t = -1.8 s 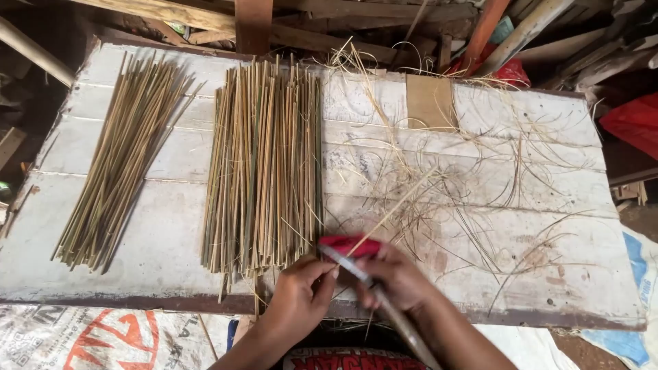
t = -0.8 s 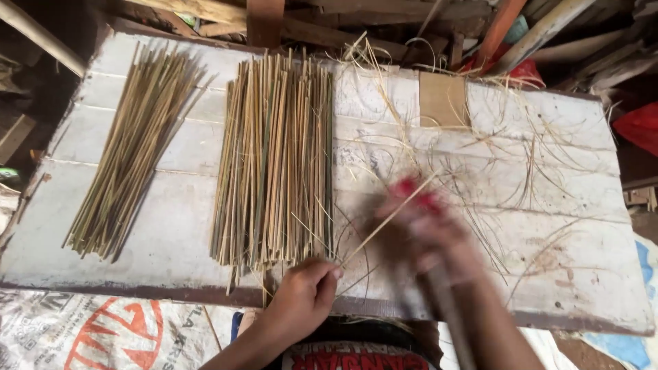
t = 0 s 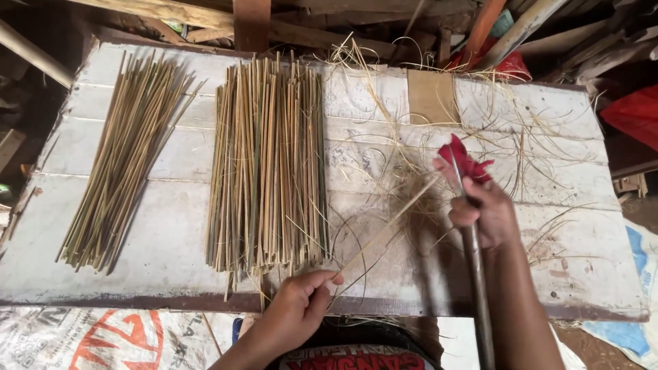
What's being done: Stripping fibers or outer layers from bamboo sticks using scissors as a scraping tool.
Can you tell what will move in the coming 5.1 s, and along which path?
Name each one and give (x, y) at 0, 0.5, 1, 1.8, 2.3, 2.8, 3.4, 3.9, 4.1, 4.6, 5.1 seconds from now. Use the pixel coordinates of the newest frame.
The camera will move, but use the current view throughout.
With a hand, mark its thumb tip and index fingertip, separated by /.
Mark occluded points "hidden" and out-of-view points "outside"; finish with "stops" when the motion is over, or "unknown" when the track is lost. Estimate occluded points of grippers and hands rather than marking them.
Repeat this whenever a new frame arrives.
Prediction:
long-handled knife: (472, 247) (459, 263) (441, 274) (441, 274) (415, 291) (381, 293) (448, 272) (418, 285) (439, 276) (356, 215) (287, 202)
thin bamboo stick: (382, 230) (365, 229) (369, 230) (371, 232) (374, 234) (341, 241) (319, 250) (322, 264) (308, 267) (256, 194) (121, 167)
left hand: (333, 290)/(346, 286) (313, 284)/(323, 282) (318, 277)/(324, 277) (316, 274)/(319, 279) (324, 263)/(327, 269) (324, 249)/(324, 262) (276, 265)/(282, 279) (289, 271)/(284, 282) (266, 278)/(270, 288) (216, 249)/(216, 244) (132, 207)/(134, 207)
right hand: (445, 196)/(433, 159) (439, 217)/(421, 205) (421, 221)/(415, 207) (415, 225)/(409, 217) (388, 244)/(373, 224) (353, 253)/(343, 250) (428, 212)/(416, 179) (391, 231)/(378, 217) (423, 215)/(414, 190) (298, 134)/(294, 134) (206, 153)/(202, 147)

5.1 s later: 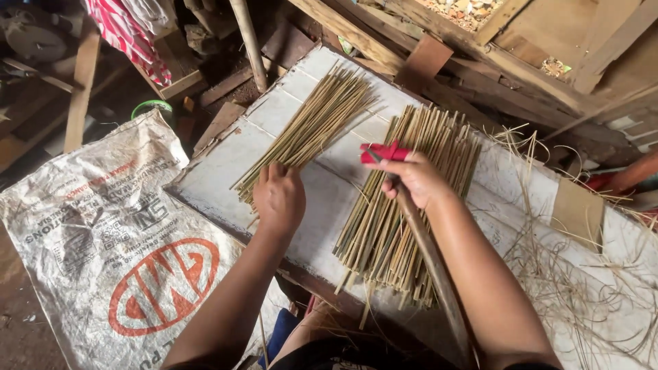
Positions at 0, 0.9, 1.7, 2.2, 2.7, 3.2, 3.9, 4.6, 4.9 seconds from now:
long-handled knife: (427, 242) (539, 330) outside outside outside outside outside outside outside
thin bamboo stick: hidden hidden hidden (455, 227) (562, 308) (544, 173) (561, 316) (563, 300) (553, 318)
pile of bamboo shavings: (560, 283) (560, 283) (560, 283) (560, 283) (560, 283) (594, 176) (612, 210) stops
left hand: (292, 177)/(293, 178) (374, 151)/(376, 150) (445, 254)/(455, 235) (448, 251)/(446, 233) (505, 291)/(517, 297) (476, 168)/(474, 170) (484, 320)/(487, 316) (475, 321)/(480, 325) (464, 331)/(467, 337)
right hand: (382, 167)/(376, 160) (545, 278)/(523, 256) (627, 368)/(614, 341) outside/(627, 356) outside outside (568, 329)/(554, 304) (603, 331)/(603, 327) (583, 320)/(568, 291)

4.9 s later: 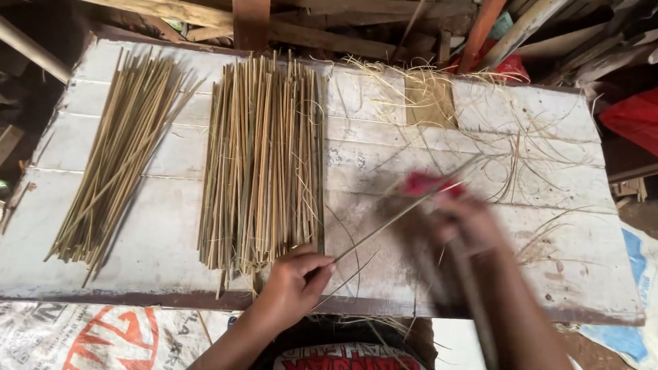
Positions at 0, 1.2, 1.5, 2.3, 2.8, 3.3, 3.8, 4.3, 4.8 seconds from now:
long-handled knife: (465, 275) (486, 269) (411, 296) (433, 277) (433, 273) (433, 277) (468, 269) (483, 273) (537, 287)
thin bamboo stick: (401, 214) (401, 218) (393, 192) (386, 204) (389, 205) (389, 211) (394, 220) (284, 178) (451, 219)
left hand: (333, 266)/(338, 270) (331, 276)/(341, 269) (338, 262)/(352, 260) (332, 256)/(341, 253) (326, 255)/(336, 252) (330, 255)/(338, 253) (338, 263)/(347, 259) (298, 203)/(313, 198) (461, 218)/(461, 234)
right hand: (430, 200)/(418, 178) (453, 193)/(439, 170) (385, 233)/(385, 197) (397, 208)/(381, 195) (397, 211)/(385, 192) (402, 216)/(389, 198) (450, 195)/(445, 191) (484, 209)/(475, 183) (556, 244)/(545, 220)

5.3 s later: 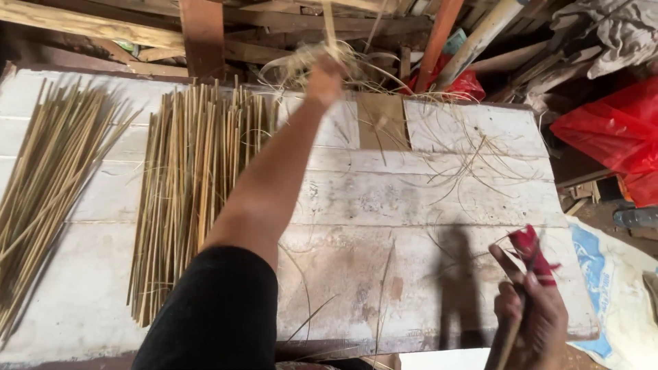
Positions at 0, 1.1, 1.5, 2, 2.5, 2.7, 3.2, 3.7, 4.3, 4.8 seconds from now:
long-handled knife: (514, 313) (314, 169) (239, 192) (184, 214) (204, 236) (284, 256) (442, 300) (409, 343) (431, 343) (428, 359)
thin bamboo stick: (330, 36) (332, 77) (228, 118) (151, 102) (183, 121) (287, 131) (291, 137) (180, 322) (277, 295) (270, 317)
pile of bamboo shavings: (319, 64) (332, 65) (295, 93) (295, 93) (311, 75) hidden hidden hidden hidden hidden
left hand: (340, 71)/(348, 78) (333, 170)/(315, 172) (260, 194)/(239, 205) (209, 225)/(192, 237) (228, 249)/(203, 262) (298, 272)/(285, 277) (283, 265)/(308, 254) (279, 303)/(296, 299) outside outside
right hand: (530, 281)/(522, 245) (345, 73)/(356, 45) (271, 352)/(252, 351) (331, 124)/(320, 114) (343, 120)/(336, 103) (346, 147)/(335, 129) (426, 237)/(417, 233) (406, 296)/(378, 248) (430, 289)/(417, 262) (429, 305)/(419, 271)

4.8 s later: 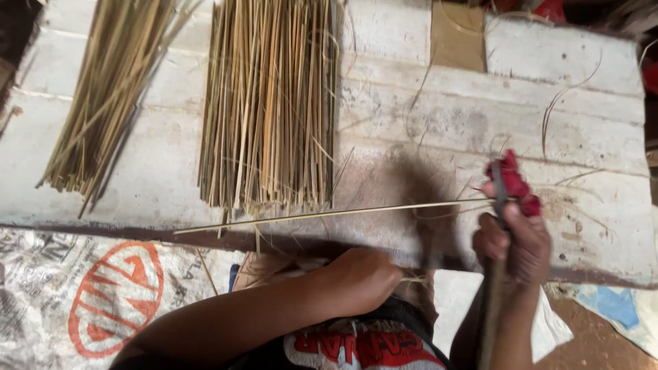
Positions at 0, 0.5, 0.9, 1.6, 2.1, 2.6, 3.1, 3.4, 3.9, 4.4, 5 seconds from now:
long-handled knife: (496, 262) (558, 249) (523, 236) (477, 248) (472, 251) (468, 251) (457, 239) (426, 261) (423, 259) (401, 256) (430, 241)
thin bamboo stick: (334, 214) (391, 168) (420, 175) (413, 194) (413, 187) (404, 188) (399, 188) (404, 182) (403, 183) (403, 189) (394, 196)
left hand: (382, 278)/(371, 294) (467, 56)/(438, 47) (346, 226)/(346, 231) (352, 231)/(360, 225) (350, 222)/(362, 213) (350, 226)/(357, 223) (350, 229)/(350, 238) (351, 225)/(353, 234) (351, 231)/(365, 214) (349, 230)/(365, 234) (337, 235)/(358, 232)
right hand: (507, 210)/(497, 181) (591, 190)/(597, 131) (532, 175)/(521, 153) (459, 186)/(447, 156) (449, 187)/(425, 153) (448, 183)/(431, 149) (434, 178)/(418, 161) (407, 204)/(401, 165) (409, 195)/(401, 170) (385, 217)/(369, 183) (409, 199)/(390, 190)

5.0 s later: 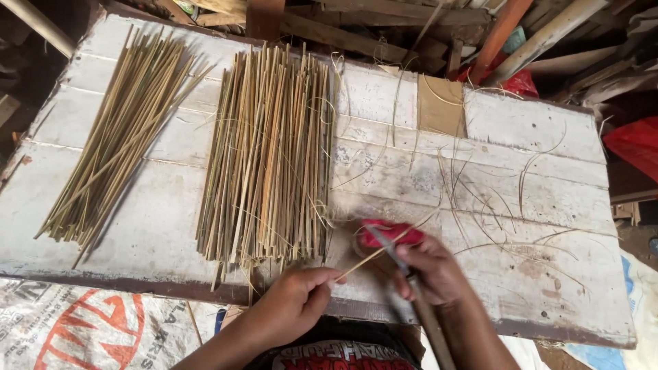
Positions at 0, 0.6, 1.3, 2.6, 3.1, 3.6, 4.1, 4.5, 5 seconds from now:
long-handled knife: (416, 293) (418, 286) (393, 298) (479, 229) (337, 176) (353, 187) (449, 247) (461, 268) (463, 278)
thin bamboo stick: (382, 249) (354, 254) (361, 249) (361, 212) (87, 173) hidden hidden hidden hidden
thin bamboo stick: hidden hidden hidden hidden hidden hidden hidden (301, 159) (366, 174)
left hand: (328, 286)/(348, 283) (343, 269)/(346, 277) (351, 254)/(350, 266) (254, 275)/(265, 272) (82, 219)/(88, 221) (191, 145)/(185, 125) (268, 89)/(274, 89) (333, 135)/(323, 112) (336, 179)/(344, 176)
right hand: (397, 251)/(379, 241) (413, 234)/(398, 227) (377, 253)/(378, 254) (495, 157)/(483, 137) (276, 102)/(276, 95) (316, 117)/(310, 114) (448, 209)/(434, 183) (460, 225)/(448, 205) (469, 229)/(457, 225)

